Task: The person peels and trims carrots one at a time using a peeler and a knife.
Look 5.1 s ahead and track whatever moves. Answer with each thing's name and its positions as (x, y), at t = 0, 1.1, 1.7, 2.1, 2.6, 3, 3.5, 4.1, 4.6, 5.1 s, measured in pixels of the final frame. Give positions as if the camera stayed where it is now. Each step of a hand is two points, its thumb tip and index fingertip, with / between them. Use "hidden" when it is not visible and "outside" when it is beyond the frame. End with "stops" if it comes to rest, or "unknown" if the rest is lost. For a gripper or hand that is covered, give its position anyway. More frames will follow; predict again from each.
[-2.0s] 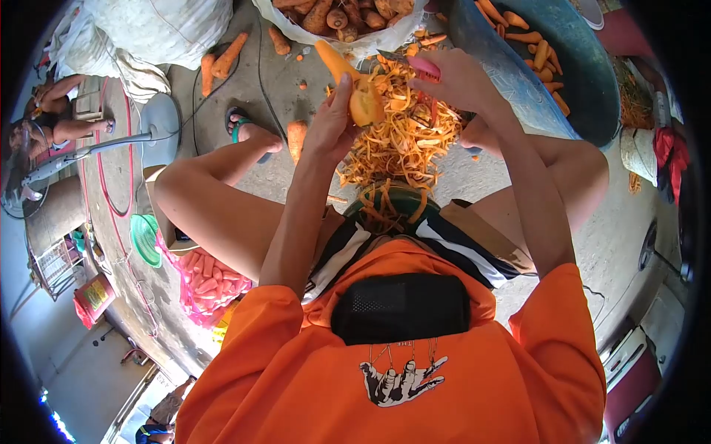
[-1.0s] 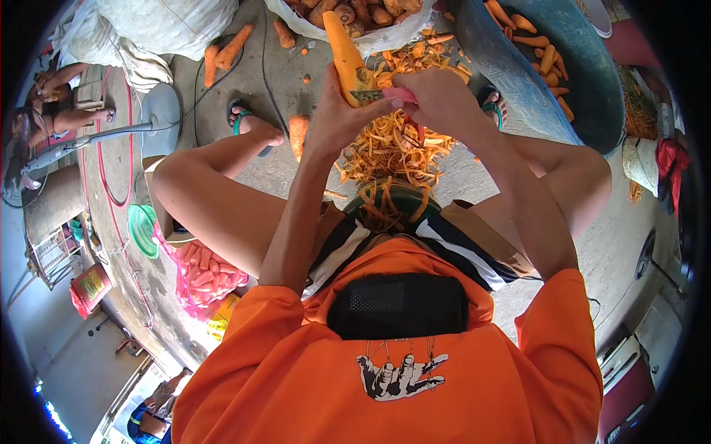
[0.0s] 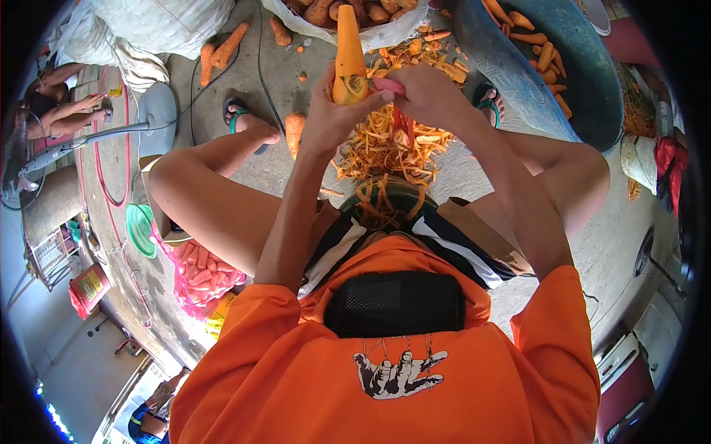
long tapered peeled carrot: (350, 60) (363, 74) (331, 61) (324, 90) (358, 104) (364, 121) (359, 113) (367, 121) (362, 91) (345, 84)
pink-handled knife: (382, 84) (388, 104) (426, 54) (423, 55) (384, 86) (384, 93) (399, 81) (387, 95) (420, 59) (371, 89)
red-orange peeler: (404, 124) (398, 152) (431, 103) (430, 104) (412, 122) (409, 130) (419, 118) (409, 133) (428, 97) (390, 133)
left hand: (390, 95)/(364, 73) (377, 128)/(373, 74) (307, 55)/(315, 46) (312, 55)/(333, 55) (381, 96)/(380, 95) (384, 113)/(380, 116) (382, 112)/(374, 119) (389, 125)/(381, 130) (384, 99)/(379, 97) (363, 93)/(355, 85)
right hand: (390, 97)/(397, 90) (378, 130)/(383, 126) (414, 67)/(433, 66) (414, 70)/(427, 62) (400, 95)/(405, 86) (403, 100)/(407, 93) (409, 90)/(416, 87) (406, 99)/(410, 93) (421, 72)/(435, 72) (381, 99)/(387, 95)

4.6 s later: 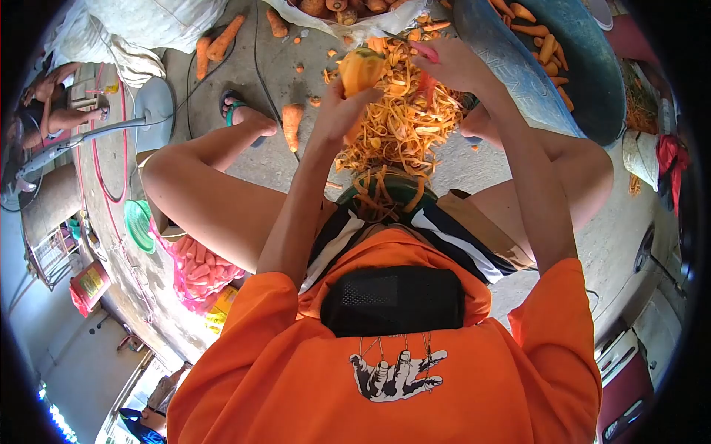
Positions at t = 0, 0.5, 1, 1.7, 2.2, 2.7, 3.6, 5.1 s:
long tapered peeled carrot: (359, 80) (341, 74) (324, 79) (573, 5) hidden hidden hidden hidden
pink-handled knife: (419, 48) (368, 78) (449, 39) (641, 71) (621, 48) (620, 45) (400, 40) (456, 11)
red-orange peeler: (428, 87) (388, 123) (445, 76) hidden hidden hidden (410, 83) (427, 14)
short thick carrot: (336, 1) (336, 1) (336, 1) (336, 1) outside outside (355, 38) (363, 86)
left hand: (382, 89)/(377, 86) (360, 82)/(351, 75) (355, 80)/(344, 77) (534, 31)/(522, 23) outside/(331, 14) outside (363, 39)/(361, 38) (355, 53)/(382, 55)
right hand: (419, 61)/(434, 62) (378, 88)/(385, 84) (438, 52)/(457, 60) unknown

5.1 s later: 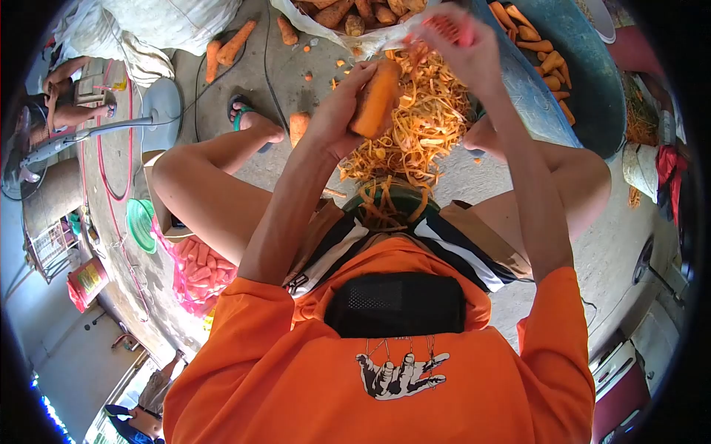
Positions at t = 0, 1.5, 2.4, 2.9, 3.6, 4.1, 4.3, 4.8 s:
pink-handled knife: (465, 29) (482, 20) (439, 90) (482, 25) (468, 34) (497, 19) (480, 29) (500, 17)
red-orange peeler: (438, 31) (447, 24) (401, 84) (448, 24) (434, 36) (454, 25) (448, 29) (460, 16)
short thick carrot: (375, 99) (369, 100) (368, 106) (372, 107) (376, 113) (378, 109) (377, 115) (374, 108)
right hand: (409, 54)/(415, 36) (418, 33)/(423, 16) (398, 70)/(398, 53) (424, 30)/(423, 23) (413, 54)/(414, 44) (434, 20)/(437, 16) (430, 28)/(435, 23) (430, 20)/(435, 12)

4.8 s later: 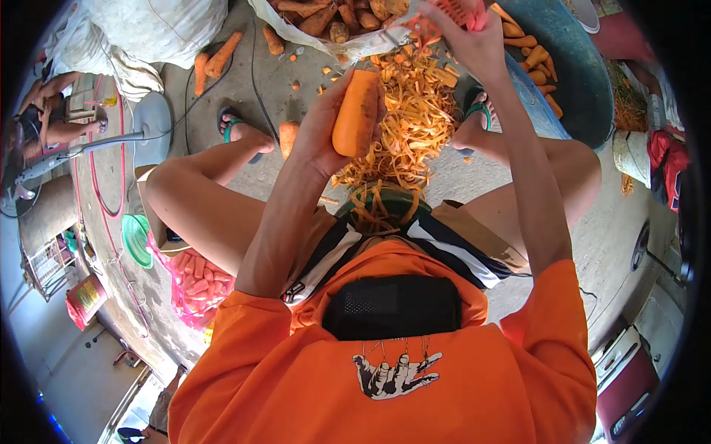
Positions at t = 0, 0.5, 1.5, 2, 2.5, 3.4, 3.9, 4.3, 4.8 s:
pink-handled knife: (479, 16) (454, 56) (462, 24) (463, 47) (428, 83) (459, 32) (478, 19) (449, 30) (399, 65)
red-orange peeler: (439, 17) (409, 57) (426, 24) (412, 52) (382, 87) (424, 34) (438, 24) (446, 50) (401, 101)
short thick carrot: (357, 113) (355, 108) (351, 110) (356, 108) (356, 120) (357, 116) (357, 110) (360, 83) (366, 78)
left hand: (346, 72)/(375, 79) (349, 67)/(374, 72) (345, 70)/(371, 77) (351, 70)/(375, 74) (351, 74)/(372, 82) (348, 73)/(375, 83) (349, 71)/(383, 85) (346, 58)/(366, 72) (348, 63)/(369, 70)
right hand: (410, 24)/(414, 15) (394, 54)/(394, 43) (405, 29)/(407, 19) (397, 44)/(406, 38) (380, 74)/(383, 57) (398, 53)/(402, 37) (430, 9)/(436, 13) (435, 43)/(452, 38) (395, 86)/(399, 69)

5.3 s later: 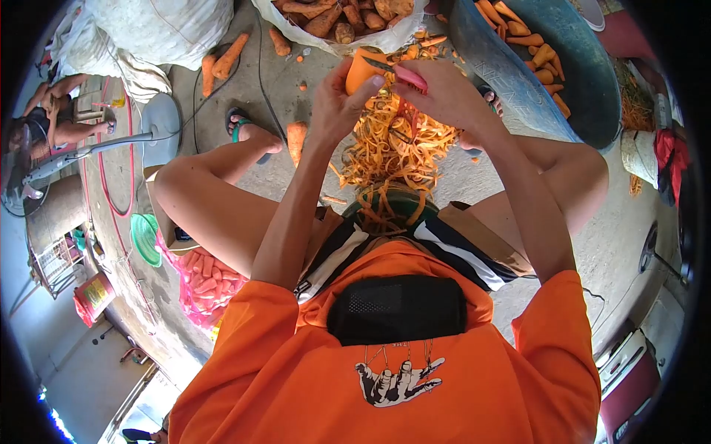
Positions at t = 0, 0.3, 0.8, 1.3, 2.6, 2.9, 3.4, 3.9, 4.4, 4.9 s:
pink-handled knife: (398, 72) (394, 72) (429, 74) (618, 41) (578, 16) (581, 19) (585, 9) (591, 11) (472, 18) (423, 46)
red-orange peeler: (407, 115) (410, 121) (443, 111) (575, 25) (549, 5) (550, 10) (540, 15) (544, 11) (470, 56) (426, 94)
short thick carrot: (366, 72) (366, 74) (374, 91) (427, 123) hidden hidden hidden hidden hidden hidden
stubby unpeeled carrot: (295, 141) (295, 141) (295, 141) (295, 141) (239, 76) (243, 41) (251, 42) stops
rough brownish carrot: (344, 32) (344, 32) (344, 32) (344, 32) (344, 32) (344, 32) (343, 30) (376, 35) (393, 40) (381, 61)
left hand: (382, 76)/(376, 69) (387, 85)/(368, 71) (370, 109)/(382, 89) (454, 117)/(430, 133) (253, 72)/(231, 71) (256, 35)/(247, 39) (354, 30)/(335, 45) (369, 40)/(376, 51) (391, 36)/(407, 48) (389, 68)/(385, 71)
right hand: (396, 90)/(401, 77) (399, 87)/(405, 78) (427, 77)/(437, 76) (596, 17)/(592, 17) outside outside outside outside (462, 27)/(474, 25) (411, 60)/(422, 50)

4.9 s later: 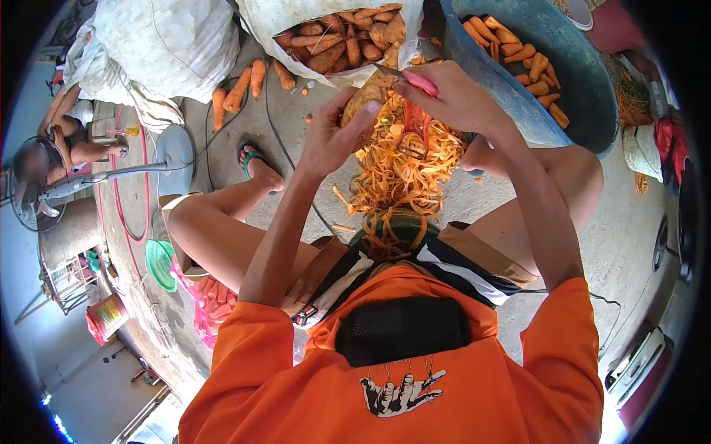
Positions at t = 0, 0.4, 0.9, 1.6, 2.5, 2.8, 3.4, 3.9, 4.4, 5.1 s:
pink-handled knife: (409, 79) (403, 86) (443, 75) (405, 114) (422, 94) (419, 83) (444, 76) (397, 96) (394, 94) (433, 57)
red-orange peeler: (416, 124) (409, 130) (445, 114) (422, 148) (438, 128) (430, 119) (444, 113) (407, 139) (399, 132) (423, 97)
rough brownish carrot: (370, 98) (368, 96) (356, 120) (370, 114) (379, 118) (364, 107) (366, 97) (349, 97) (366, 99) (322, 113)
left hand: (377, 104)/(376, 106) (376, 106)/(376, 106) (366, 117)/(353, 106) (380, 134)/(376, 144) (390, 140)/(380, 147) (379, 123)/(369, 142) (371, 116)/(377, 125) (337, 98)/(360, 109) (350, 104)/(376, 122) (289, 88)/(317, 87)
right hand: (398, 93)/(409, 81) (403, 97)/(404, 83) (433, 86)/(450, 87) (407, 124)/(418, 114) (430, 102)/(436, 97) (421, 94)/(431, 89) (436, 92)/(455, 91) (396, 108)/(409, 100) (395, 104)/(403, 96) (415, 76)/(431, 71)

